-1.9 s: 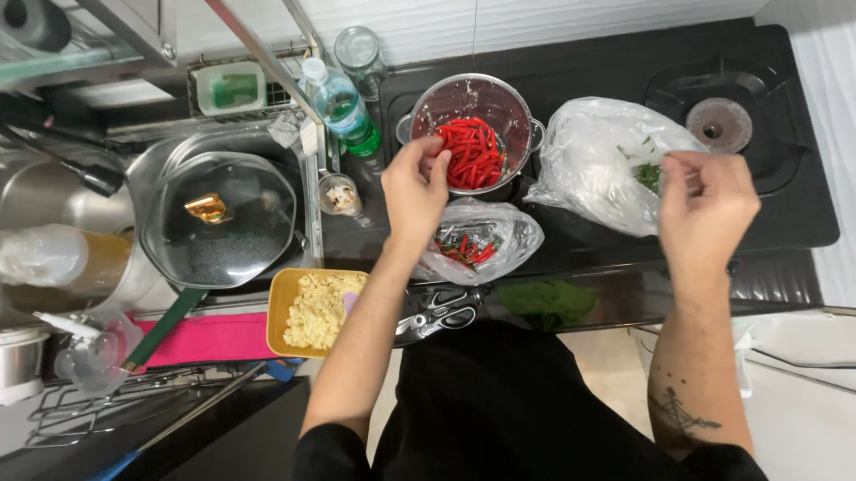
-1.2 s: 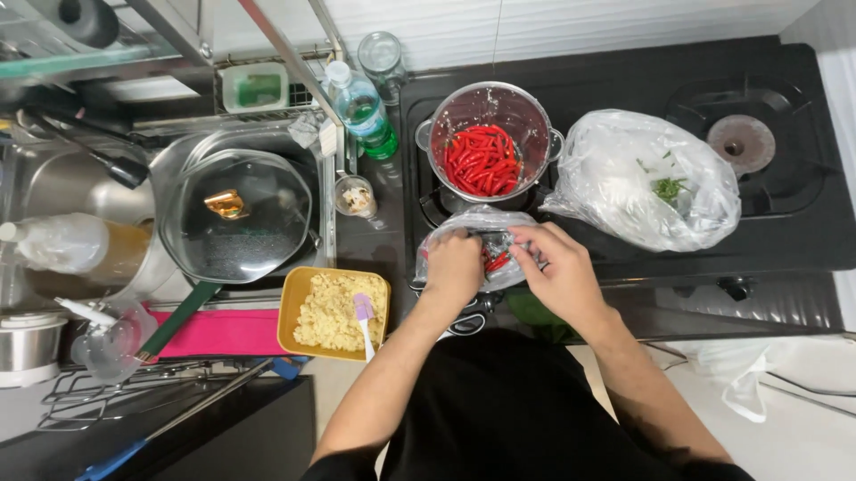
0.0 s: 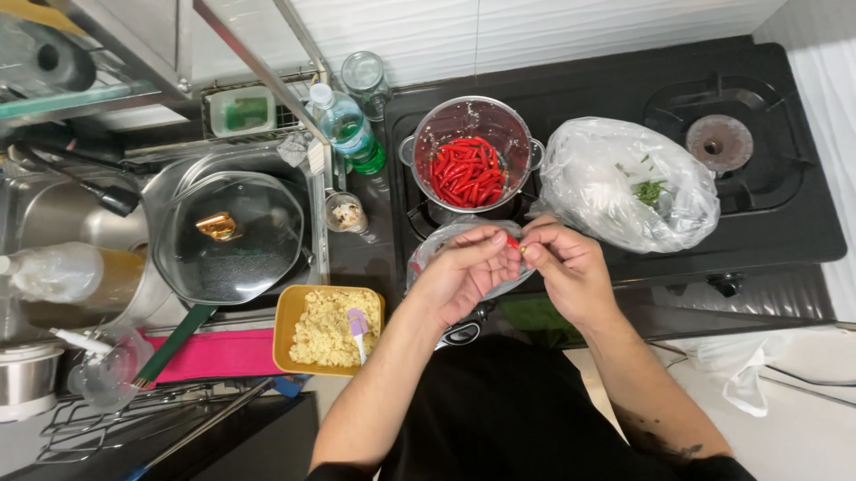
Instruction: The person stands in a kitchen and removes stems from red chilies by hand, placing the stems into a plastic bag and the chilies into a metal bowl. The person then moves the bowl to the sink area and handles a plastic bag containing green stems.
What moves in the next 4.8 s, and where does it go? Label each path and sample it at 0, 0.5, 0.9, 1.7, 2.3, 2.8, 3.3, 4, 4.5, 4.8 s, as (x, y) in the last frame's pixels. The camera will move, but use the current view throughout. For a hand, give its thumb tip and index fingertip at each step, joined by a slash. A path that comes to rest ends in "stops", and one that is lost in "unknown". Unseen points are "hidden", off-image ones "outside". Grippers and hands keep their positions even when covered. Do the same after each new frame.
red chili: hidden hidden hidden (484, 248) (487, 211) hidden hidden hidden hidden hidden
red chili: hidden hidden hidden hidden hidden hidden hidden (486, 257) (497, 243) hidden
left hand: (501, 233)/(510, 234) (457, 185)/(448, 172) (452, 261)/(456, 263) (487, 254)/(486, 251) (490, 214)/(492, 215) (477, 227)/(483, 229) (494, 274)/(488, 264) (510, 262)/(502, 250) (517, 243)/(511, 232) (468, 184)/(465, 167)
right hand: (529, 239)/(524, 246) (684, 186)/(685, 176) (535, 229)/(534, 218) (496, 243)/(494, 241) (584, 209)/(581, 212) (621, 196)/(635, 170) (520, 247)/(520, 224) (512, 257)/(507, 249) (539, 241)/(536, 243) (659, 179)/(657, 169)

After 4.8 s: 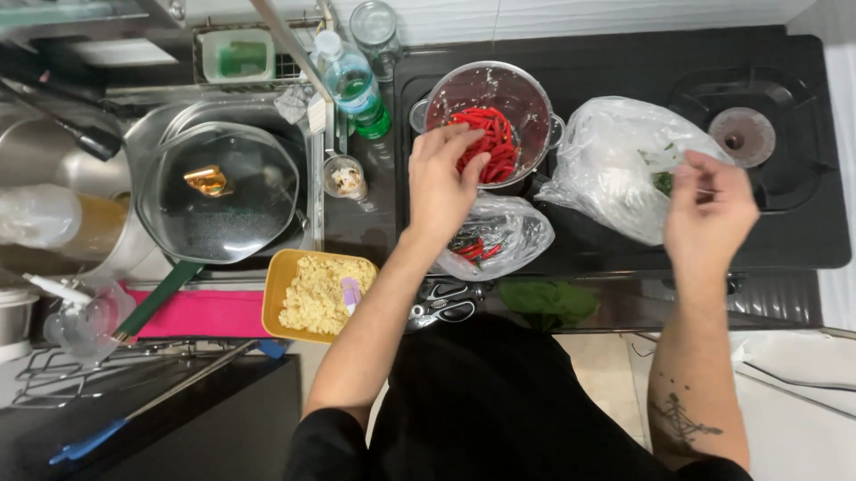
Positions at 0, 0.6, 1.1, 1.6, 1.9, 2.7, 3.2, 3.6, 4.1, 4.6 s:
red chili: hidden hidden (495, 219) (520, 226) hidden hidden hidden hidden hidden hidden
left hand: (487, 157)/(485, 139) (481, 253)/(493, 243) (495, 226)/(497, 219) (517, 232)/(516, 228) (510, 187)/(511, 189) (476, 247)/(482, 238) (511, 212)/(512, 199) (504, 210)/(505, 203) (508, 189)/(510, 186) (490, 195)/(486, 191)
right hand: (689, 170)/(688, 158) (664, 175)/(669, 153) (510, 229)/(508, 212) (533, 215)/(527, 222) (596, 190)/(593, 198) (627, 182)/(627, 163) (516, 228)/(518, 210) (520, 223)/(518, 219) (573, 207)/(568, 206) (697, 188)/(702, 179)

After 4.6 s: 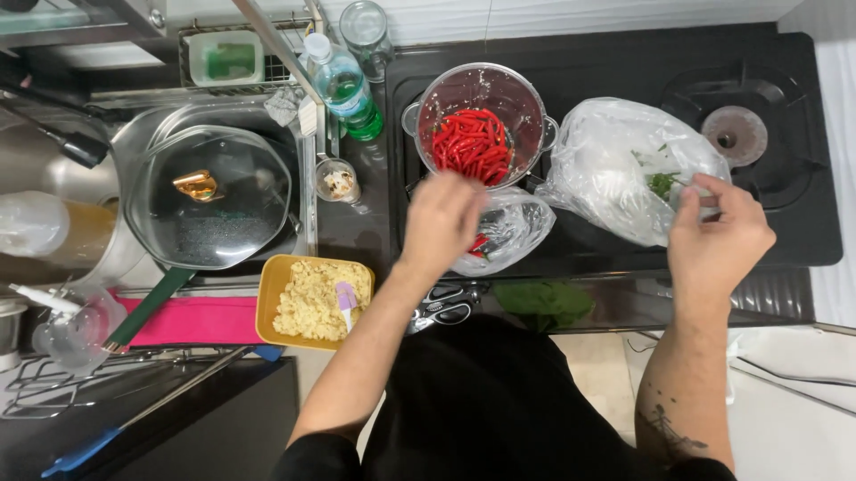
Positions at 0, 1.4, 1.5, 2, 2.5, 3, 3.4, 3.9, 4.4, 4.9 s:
small clear plastic bag: (490, 231) (490, 231) (485, 240) (474, 239) (494, 233) stops
red chili: hidden (474, 255) (472, 256) (490, 235) (484, 229) (521, 237) (554, 232) hidden hidden hidden
red chili: hidden hidden hidden (480, 249) (480, 249) (480, 249) (480, 249) (480, 249) (495, 249) (491, 233)
left hand: (485, 196)/(481, 191) (472, 232)/(474, 230) (459, 249)/(463, 248) (446, 262)/(453, 229) (496, 234)/(500, 219) (516, 247)/(522, 236) (549, 239)/(559, 231) (497, 155)/(503, 140) (483, 251)/(492, 245) (498, 243)/(496, 230)
right hand: (694, 187)/(699, 178) (479, 258)/(479, 252) (478, 257)/(481, 252) (509, 237)/(504, 226) (491, 251)/(496, 238) (543, 223)/(537, 224) (574, 216)/(563, 226) (694, 175)/(692, 185) (668, 179)/(678, 149) (508, 258)/(505, 225)

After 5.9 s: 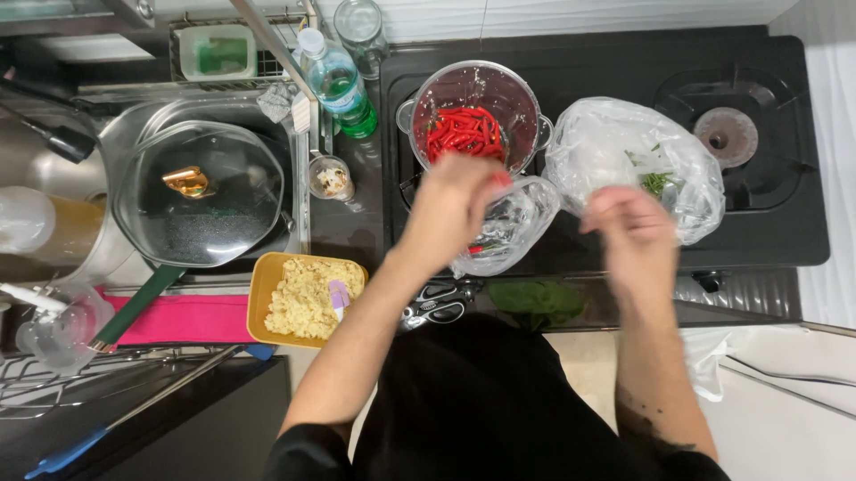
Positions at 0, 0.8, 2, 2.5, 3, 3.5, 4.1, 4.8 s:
small clear plastic bag: (503, 224) (499, 227) (474, 251) (474, 251) (454, 245) (447, 250) stops
red chili: (475, 250) (477, 251) (437, 205) hidden hidden hidden hidden hidden
red chili: hidden hidden hidden hidden (433, 240) (436, 239) (483, 249) hidden
left hand: (501, 186)/(508, 177) (473, 256)/(474, 252) (439, 214)/(441, 206) (461, 209)/(461, 192) (417, 265)/(417, 232) (436, 245)/(438, 237) (475, 238)/(480, 243) (450, 228)/(457, 233)
right hand: (591, 197)/(588, 210) (513, 235)/(511, 220) (659, 201)/(663, 180) (456, 245)/(458, 251) (445, 244)/(446, 239) (456, 245)/(446, 242) (493, 267)/(489, 267) (651, 194)/(667, 178)

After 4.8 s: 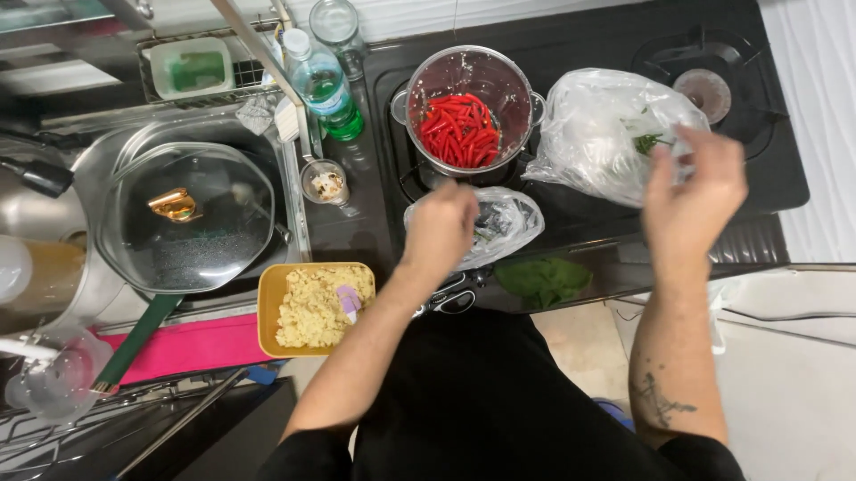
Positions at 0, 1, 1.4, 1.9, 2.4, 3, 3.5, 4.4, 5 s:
red chili: hidden hidden hidden (465, 238) (459, 236) (465, 222) (474, 236) (507, 163) hidden
left hand: (461, 210)/(469, 214) (510, 221)/(509, 198) (471, 139)/(480, 118) (459, 241)/(462, 231) (456, 265)/(456, 222) (456, 266)/(447, 212) (475, 242)/(480, 227) (511, 169)/(517, 153) (464, 223)/(465, 215)
right hand: (656, 148)/(670, 130) (513, 204)/(505, 209) (668, 136)/(674, 119) (468, 233)/(467, 230) (469, 238)/(467, 229) (475, 229)/(472, 221) (486, 234)/(480, 225) (647, 144)/(652, 141) (500, 205)/(485, 199)

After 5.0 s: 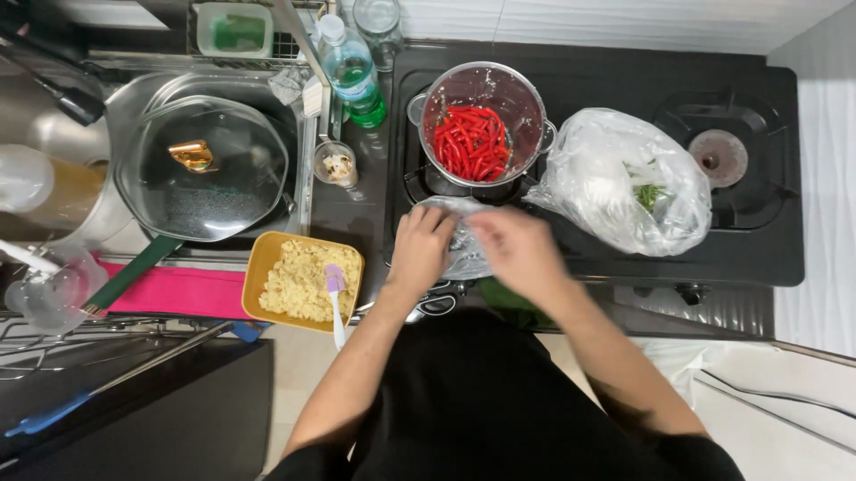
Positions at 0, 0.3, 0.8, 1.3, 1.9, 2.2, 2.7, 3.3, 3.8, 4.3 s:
small clear plastic bag: (461, 237) (458, 237) (458, 237) (468, 235) (468, 235) (468, 235) (468, 235) (468, 235) (468, 235) (478, 242)
red chili: hidden (446, 224) (451, 230) (473, 238) (484, 234) (459, 219) (469, 225) (472, 203) hidden hidden
left hand: (452, 230)/(455, 223) (444, 245)/(442, 242) (444, 247)/(441, 245) (473, 243)/(475, 230) (484, 242)/(481, 224) (462, 226)/(463, 221) (468, 232)/(470, 226) (474, 209)/(478, 204) (459, 152)/(456, 128) (438, 240)/(424, 239)
right hand: (486, 221)/(472, 213) (460, 223)/(455, 220) (462, 236)/(464, 231) (483, 238)/(481, 233) (506, 234)/(501, 232) (498, 227)/(492, 239) (484, 231)/(481, 215) (609, 187)/(609, 189) (660, 199)/(663, 189) (519, 249)/(529, 219)

